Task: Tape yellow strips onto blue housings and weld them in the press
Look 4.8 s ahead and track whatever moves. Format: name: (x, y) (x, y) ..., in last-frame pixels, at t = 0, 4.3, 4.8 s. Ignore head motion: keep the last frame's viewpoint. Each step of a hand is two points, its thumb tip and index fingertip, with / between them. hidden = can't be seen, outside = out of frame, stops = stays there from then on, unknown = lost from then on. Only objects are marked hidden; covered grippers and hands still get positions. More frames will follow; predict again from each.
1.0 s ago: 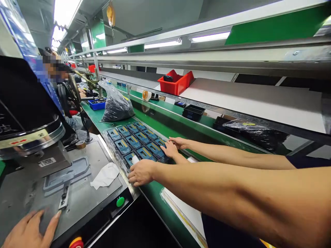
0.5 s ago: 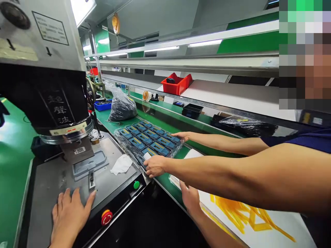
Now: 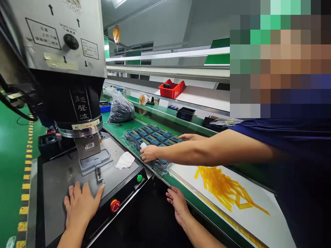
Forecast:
white board with pile of yellow strips: (228, 193) (226, 186) (228, 184)
right hand: (169, 188)/(171, 187) (298, 238)/(300, 233) outside/(297, 237)

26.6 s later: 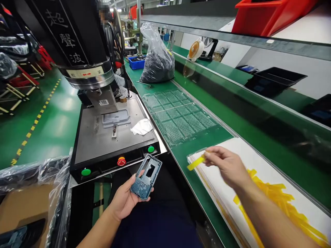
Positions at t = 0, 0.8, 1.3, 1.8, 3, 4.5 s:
blue plastic housing: (146, 176) (152, 190) (149, 191) (147, 190) (135, 175) (115, 116)
yellow strip: (197, 163) (153, 180) (152, 181) (146, 179) (129, 173) (114, 119)
left hand: (135, 174)/(143, 170) (144, 181)/(152, 184) (149, 185)/(152, 186) (143, 185)/(146, 187) (132, 169)/(131, 165) (94, 142)/(85, 138)
right hand: (203, 152)/(204, 151) (159, 172)/(161, 172) (159, 173)/(159, 173) (162, 170)/(161, 165) (139, 198)/(143, 169) (124, 120)/(117, 112)

